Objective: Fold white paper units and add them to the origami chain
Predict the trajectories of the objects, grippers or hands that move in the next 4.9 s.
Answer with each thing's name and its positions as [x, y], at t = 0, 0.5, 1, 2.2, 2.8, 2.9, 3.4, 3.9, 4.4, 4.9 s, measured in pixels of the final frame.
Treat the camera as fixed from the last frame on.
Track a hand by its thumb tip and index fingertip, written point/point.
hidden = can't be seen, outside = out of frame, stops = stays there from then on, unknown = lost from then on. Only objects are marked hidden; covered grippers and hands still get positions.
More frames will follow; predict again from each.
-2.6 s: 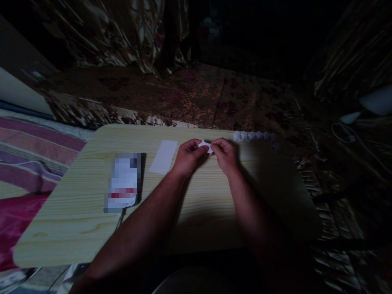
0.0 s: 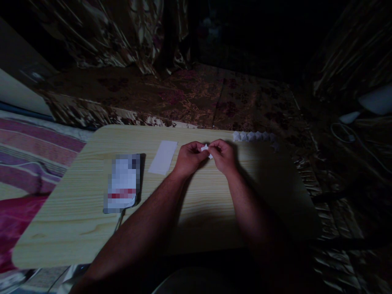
left hand: [211, 152]/[206, 151] [210, 151]/[206, 152] [209, 151]/[205, 145] [209, 152]/[203, 144] [207, 151]/[201, 143] [208, 152]/[201, 143] [207, 151]/[200, 142] [208, 150]/[200, 138] [205, 149]/[199, 139] [201, 145]/[201, 141]

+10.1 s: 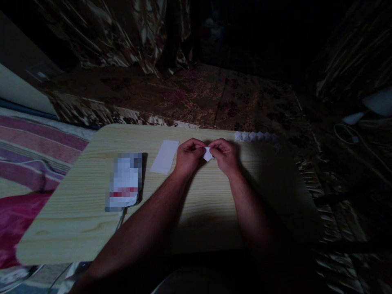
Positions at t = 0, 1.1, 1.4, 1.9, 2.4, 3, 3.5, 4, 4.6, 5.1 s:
left hand: [205, 150]/[205, 147] [207, 149]/[204, 142] [207, 149]/[203, 141] [209, 151]/[204, 142] [210, 152]/[204, 143] stops

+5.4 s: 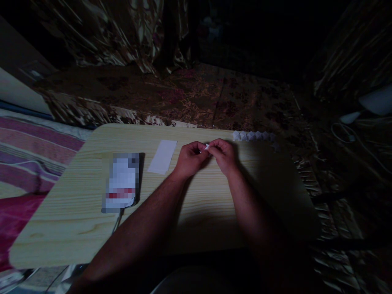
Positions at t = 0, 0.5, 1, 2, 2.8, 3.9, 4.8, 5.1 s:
left hand: [211, 150]/[208, 152] [212, 151]/[208, 152] [210, 150]/[207, 151] [204, 147]/[201, 147] [204, 147]/[203, 146] [206, 146]/[204, 143] [208, 148]/[207, 146] [207, 148]/[206, 146]

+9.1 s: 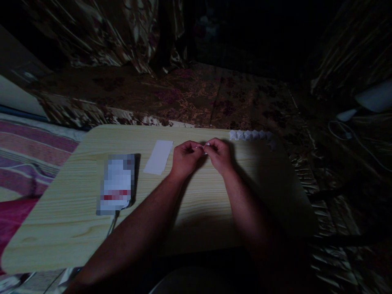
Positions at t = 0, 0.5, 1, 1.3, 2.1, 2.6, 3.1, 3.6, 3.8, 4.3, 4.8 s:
left hand: [203, 148]/[203, 148] [206, 150]/[202, 147] [205, 149]/[201, 150] [206, 149]/[203, 150] [206, 149]/[204, 150] [206, 149]/[204, 151] [207, 150]/[204, 151] [208, 151]/[205, 152] [204, 149]/[201, 150] [198, 145]/[195, 143] [201, 144]/[199, 142]

